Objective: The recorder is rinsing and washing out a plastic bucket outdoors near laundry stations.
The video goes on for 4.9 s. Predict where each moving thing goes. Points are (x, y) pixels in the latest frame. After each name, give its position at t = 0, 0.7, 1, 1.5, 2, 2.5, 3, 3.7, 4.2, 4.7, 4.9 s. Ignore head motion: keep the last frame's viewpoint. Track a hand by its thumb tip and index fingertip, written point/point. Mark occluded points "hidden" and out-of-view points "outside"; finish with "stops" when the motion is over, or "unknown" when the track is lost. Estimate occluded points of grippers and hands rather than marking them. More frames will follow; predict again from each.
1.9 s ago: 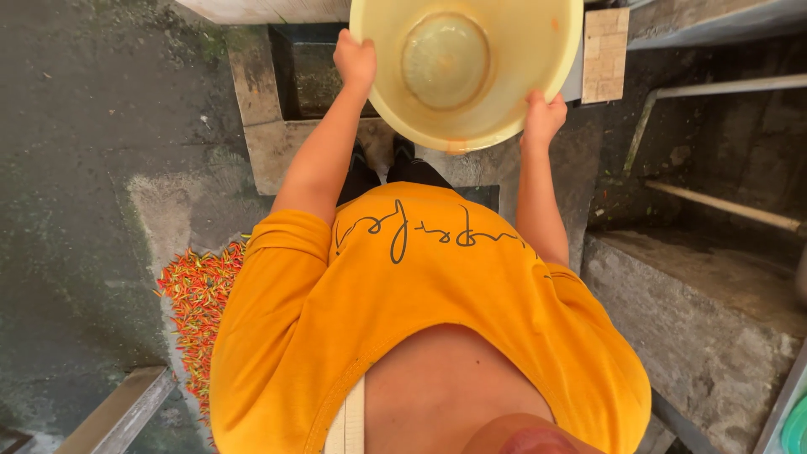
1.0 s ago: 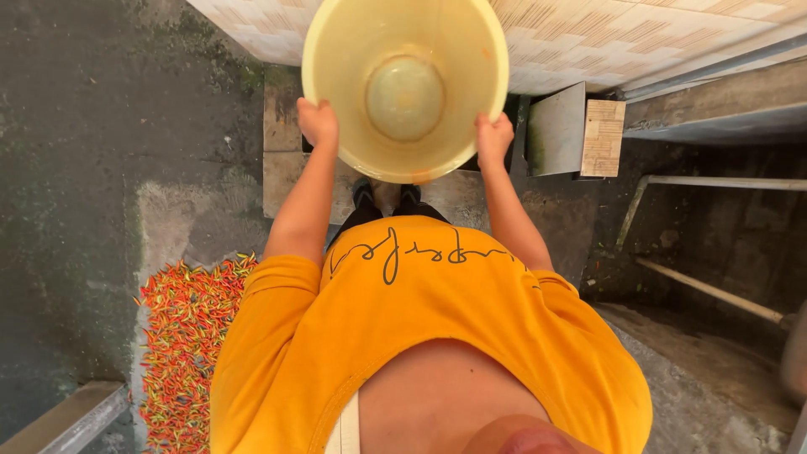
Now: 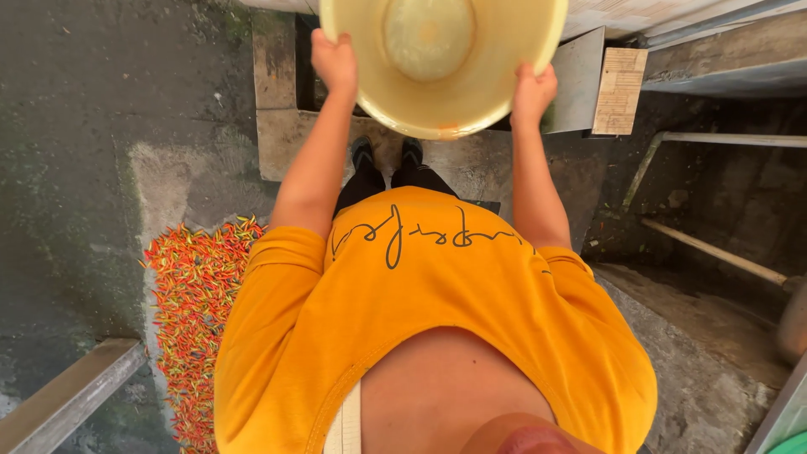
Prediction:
pale yellow plastic bucket: (440, 45) (427, 46) (443, 45) (446, 40) (448, 59) (484, 67) (509, 62) (525, 54) (526, 49) (517, 52) (506, 53)
left hand: (345, 32)/(338, 35) (330, 38)/(326, 44) (345, 36)/(341, 40) (347, 25)/(343, 30) (360, 56)/(353, 55) (398, 64)/(392, 60) (420, 46)/(412, 43) (437, 7)/(428, 7) outside outside outside
right hand: (527, 64)/(527, 59) (517, 55)/(516, 48) (529, 60)/(529, 55) (532, 58)/(532, 53) (530, 71)/(530, 68) (566, 68)/(569, 67) (590, 71)/(593, 73) (594, 89)/(593, 92) (577, 104)/(575, 104) (566, 108)/(565, 111) (562, 102)/(560, 104)

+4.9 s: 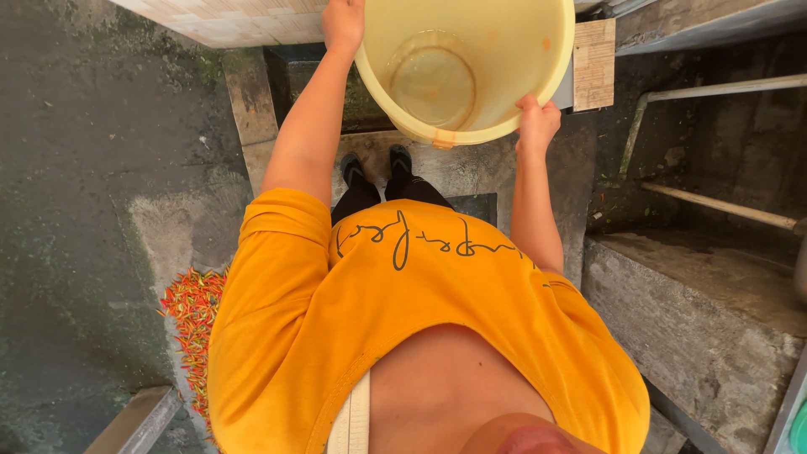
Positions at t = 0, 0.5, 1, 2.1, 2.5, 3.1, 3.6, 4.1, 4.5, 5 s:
pale yellow plastic bucket: (462, 58) (447, 66) (423, 71) (418, 59) (406, 58) (380, 66) (392, 76) (355, 92) (377, 80) (394, 75)
left hand: outside/(353, 3) (340, 1)/(337, 21) unknown
right hand: (524, 97)/(523, 98) (517, 96)/(518, 95) (513, 58)/(511, 53) (500, 19)/(502, 17) (481, 9)/(485, 8) unknown

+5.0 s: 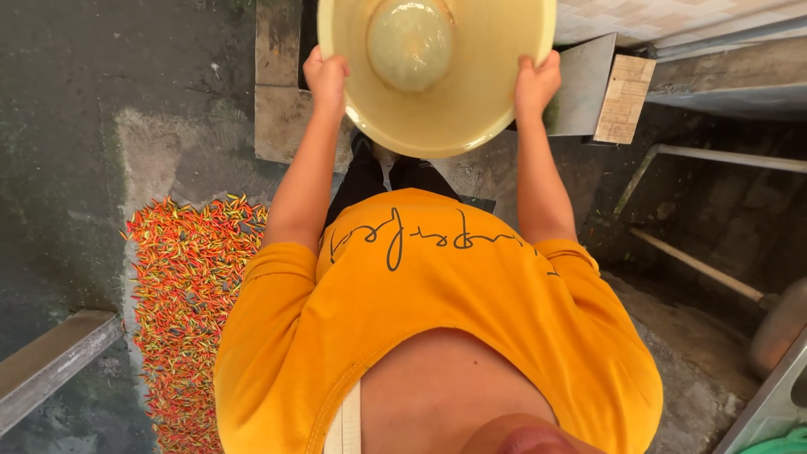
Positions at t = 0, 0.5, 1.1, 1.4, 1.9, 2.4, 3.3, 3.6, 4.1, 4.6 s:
pale yellow plastic bucket: (435, 58) (424, 49) (413, 34) (425, 42) (406, 43) (420, 35) (427, 66) (429, 75) (391, 93) (383, 101)
left hand: (343, 62)/(342, 50) (337, 71)/(333, 61) (328, 73)/(323, 62) (339, 77)/(334, 70) (324, 89)/(318, 77) (333, 81)/(328, 71) (340, 94)/(335, 82) (347, 87)/(343, 73) (372, 80)/(371, 74) (379, 74)/(370, 81)
right hand: (526, 55)/(536, 56) (517, 49)/(528, 51) (509, 33)/(523, 33) (515, 44)/(529, 44) (501, 38)/(513, 39) (519, 33)/(530, 36) (516, 50)/(526, 53) (509, 59)/(518, 58) (433, 110)/(432, 100) (388, 140)/(405, 136)

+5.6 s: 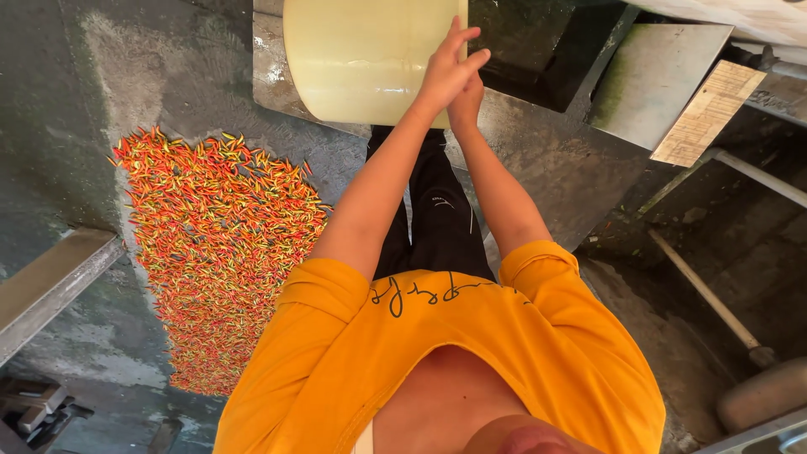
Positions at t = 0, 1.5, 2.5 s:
pale yellow plastic bucket: (372, 53) (388, 41) (399, 38)
left hand: (486, 52)/(478, 29) (465, 28)/outside outside
right hand: (449, 65)/(451, 56) (434, 67)/(438, 60) (414, 131)/(419, 123)

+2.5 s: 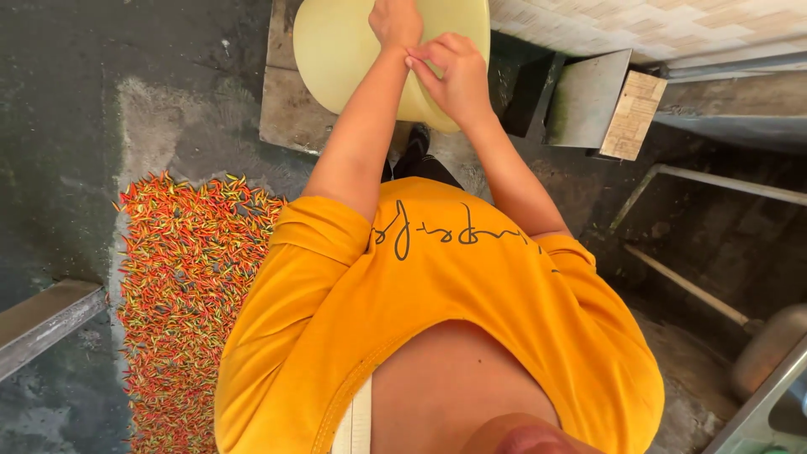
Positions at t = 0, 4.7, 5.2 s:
pale yellow plastic bucket: (388, 55) (404, 44) (433, 45)
left hand: (402, 2)/(405, 5) (411, 3)/outside (447, 20)/outside
right hand: (408, 61)/(411, 53) outside outside

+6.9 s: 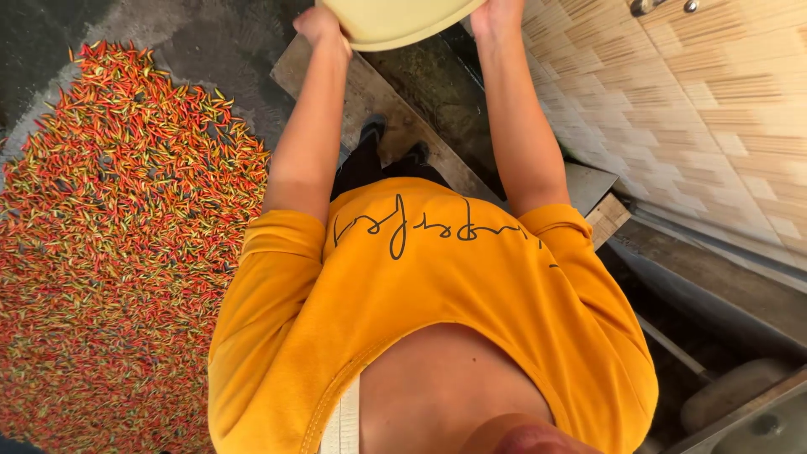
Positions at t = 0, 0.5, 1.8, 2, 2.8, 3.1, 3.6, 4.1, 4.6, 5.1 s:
pale yellow plastic bucket: (401, 19) outside outside outside outside outside outside outside outside outside
left hand: outside/(310, 4) (295, 20)/(312, 17) (155, 18)/(145, 12) (138, 29)/(131, 25) (113, 19)/(112, 22) (114, 18)/(118, 28) outside/(78, 8) outside outside outside

